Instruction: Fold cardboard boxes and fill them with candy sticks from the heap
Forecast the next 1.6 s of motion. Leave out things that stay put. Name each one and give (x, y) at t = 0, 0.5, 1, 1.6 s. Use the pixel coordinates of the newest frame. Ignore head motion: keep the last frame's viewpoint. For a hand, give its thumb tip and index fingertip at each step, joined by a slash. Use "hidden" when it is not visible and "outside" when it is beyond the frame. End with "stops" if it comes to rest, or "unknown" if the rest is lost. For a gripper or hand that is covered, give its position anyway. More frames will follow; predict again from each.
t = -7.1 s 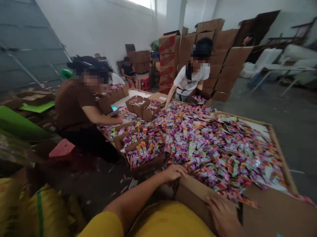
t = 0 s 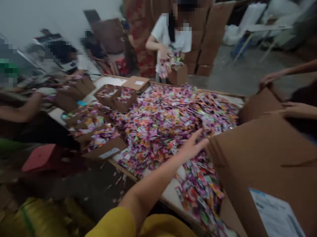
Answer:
brown cardboard box: hidden (160, 176) (160, 183) (156, 185)
left hand: (204, 140)/(199, 133) (140, 151)/(137, 149) (148, 176)/(148, 160) (147, 172)/(152, 172)

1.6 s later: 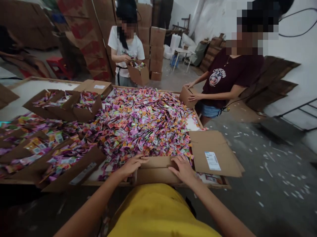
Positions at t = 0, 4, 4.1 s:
brown cardboard box: (155, 171) (153, 154) (153, 153)
left hand: (144, 164)/(148, 163) (152, 138)/(153, 143) (152, 139)/(152, 144)
right hand: (170, 167)/(171, 161) (182, 152)/(190, 156) (179, 145)/(190, 151)

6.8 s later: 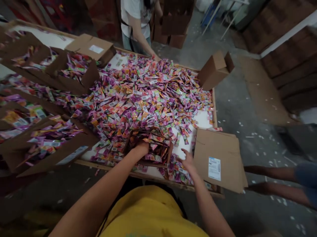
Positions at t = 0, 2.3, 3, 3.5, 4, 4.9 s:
brown cardboard box: (150, 149) hidden (82, 154) stops
brown cardboard box: (218, 160) (218, 160) (189, 159) (164, 159) (156, 160) (151, 161)
bunch of candy sticks: (155, 149) hidden (80, 152) stops

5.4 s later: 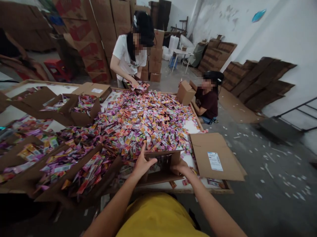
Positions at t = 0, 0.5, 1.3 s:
brown cardboard box: (161, 167) (152, 161) (152, 168)
left hand: (153, 158)/(146, 146) (141, 157)/(139, 153) (143, 165)/(145, 164)
right hand: (172, 167)/(176, 162) (169, 174)/(167, 167) (164, 169)/(157, 162)

